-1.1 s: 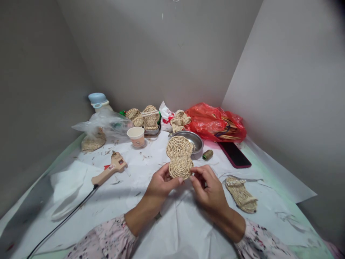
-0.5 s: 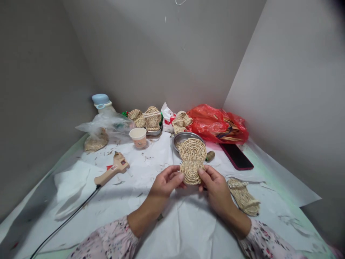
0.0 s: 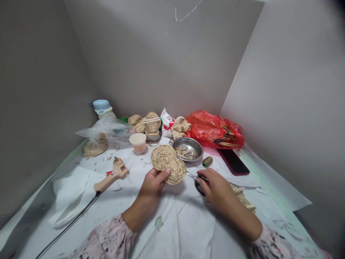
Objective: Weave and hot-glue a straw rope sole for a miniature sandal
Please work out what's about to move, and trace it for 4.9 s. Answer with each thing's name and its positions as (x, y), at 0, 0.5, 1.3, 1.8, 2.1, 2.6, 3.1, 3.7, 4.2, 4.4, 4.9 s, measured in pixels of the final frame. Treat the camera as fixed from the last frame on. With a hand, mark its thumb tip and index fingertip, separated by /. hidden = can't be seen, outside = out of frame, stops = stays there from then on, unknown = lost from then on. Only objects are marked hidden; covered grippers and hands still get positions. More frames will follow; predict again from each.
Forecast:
woven straw rope sole: (168, 164) (161, 161) (163, 162) (165, 164) (166, 163) (168, 165) stops
black-handled scissors: (196, 179) (203, 180) (191, 179) stops
left hand: (173, 168)/(172, 163) (167, 166)/(166, 160) (168, 166)/(167, 160) (169, 168)/(168, 160) (170, 168)/(169, 161) stops
right hand: (200, 179)/(197, 175) (211, 187)/(202, 173) (198, 191)/(192, 173) (199, 189)/(192, 174) (198, 191)/(193, 174) (197, 191)/(193, 173) (198, 188)/(194, 175) (199, 190)/(193, 173) (198, 189)/(192, 174) stops

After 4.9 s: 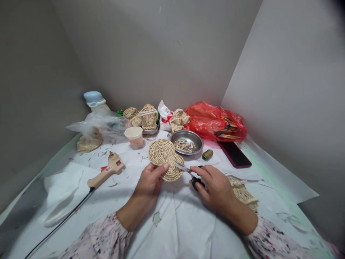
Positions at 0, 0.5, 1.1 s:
woven straw rope sole: (165, 159) (168, 161) (174, 166)
black-handled scissors: (191, 174) (191, 177) (199, 177)
left hand: (171, 164)/(169, 156) (175, 167)/(174, 161) (170, 163)/(174, 159)
right hand: (199, 180)/(191, 169) (194, 187)/(189, 173) (190, 179)/(197, 167)

